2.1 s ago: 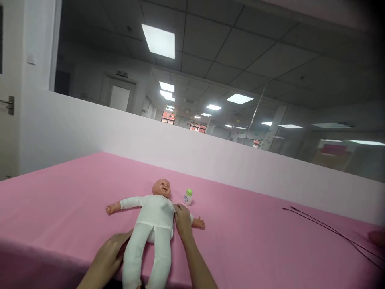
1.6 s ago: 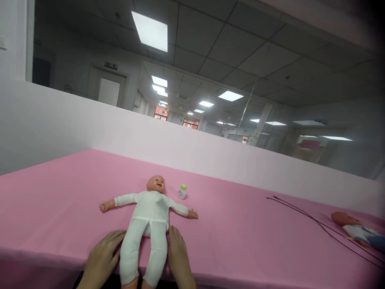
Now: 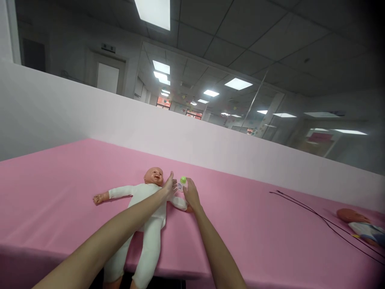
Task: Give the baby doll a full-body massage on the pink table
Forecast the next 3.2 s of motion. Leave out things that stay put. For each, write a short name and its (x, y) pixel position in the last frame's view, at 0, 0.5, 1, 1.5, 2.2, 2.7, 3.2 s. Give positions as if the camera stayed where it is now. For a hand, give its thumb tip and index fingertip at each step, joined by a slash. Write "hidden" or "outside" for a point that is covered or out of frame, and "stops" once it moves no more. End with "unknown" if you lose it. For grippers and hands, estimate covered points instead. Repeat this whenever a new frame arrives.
right hand: (185, 187)/(185, 179) (177, 184)/(178, 177) (158, 189)/(162, 175) (153, 196)/(155, 187) (157, 195)/(162, 190) (150, 194)/(154, 186) (145, 207)/(148, 195)

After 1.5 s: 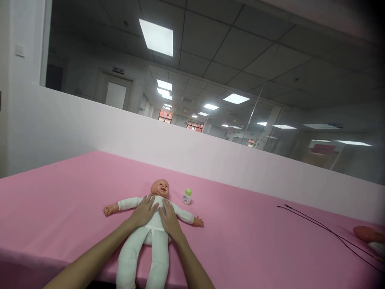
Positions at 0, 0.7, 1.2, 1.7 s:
left hand: (158, 207)/(156, 199) (157, 208)/(154, 199) (159, 208)/(158, 200) (157, 221)/(156, 209)
right hand: (161, 209)/(162, 200) (164, 208)/(169, 203) (158, 207)/(160, 198) (153, 220)/(155, 208)

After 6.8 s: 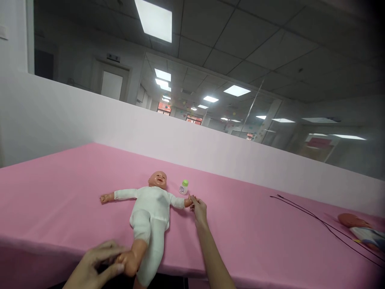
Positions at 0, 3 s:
right hand: (188, 194)/(189, 202) (167, 193)/(169, 196)

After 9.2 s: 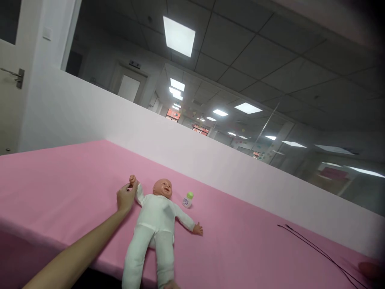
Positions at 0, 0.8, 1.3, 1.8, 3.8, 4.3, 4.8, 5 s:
left hand: (137, 182)/(136, 191) (136, 182)/(136, 190) (156, 202)/(156, 200) (148, 189)/(147, 194) (132, 189)/(127, 189) (135, 190)/(134, 184) (146, 199)/(150, 200) (146, 199)/(150, 200)

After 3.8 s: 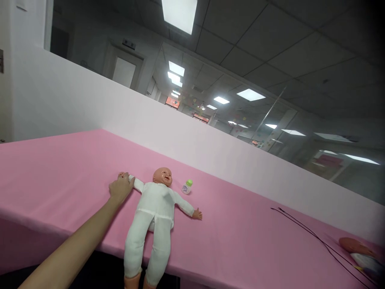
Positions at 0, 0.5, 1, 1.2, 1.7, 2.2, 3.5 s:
left hand: (132, 177)/(127, 177) (135, 178)/(134, 172) (147, 187)/(150, 187) (147, 187)/(151, 187) (149, 188)/(152, 190) (149, 186)/(147, 191) (169, 172)/(160, 168)

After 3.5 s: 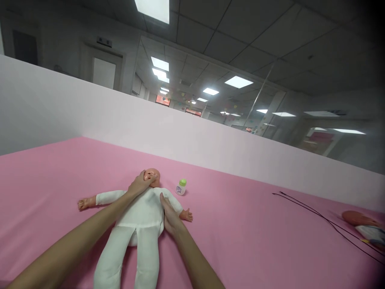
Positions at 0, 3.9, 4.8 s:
left hand: (155, 174)/(146, 171) (161, 207)/(168, 201) (178, 173)/(182, 179)
right hand: (160, 194)/(157, 196) (167, 207)/(170, 210) (184, 190)/(181, 180)

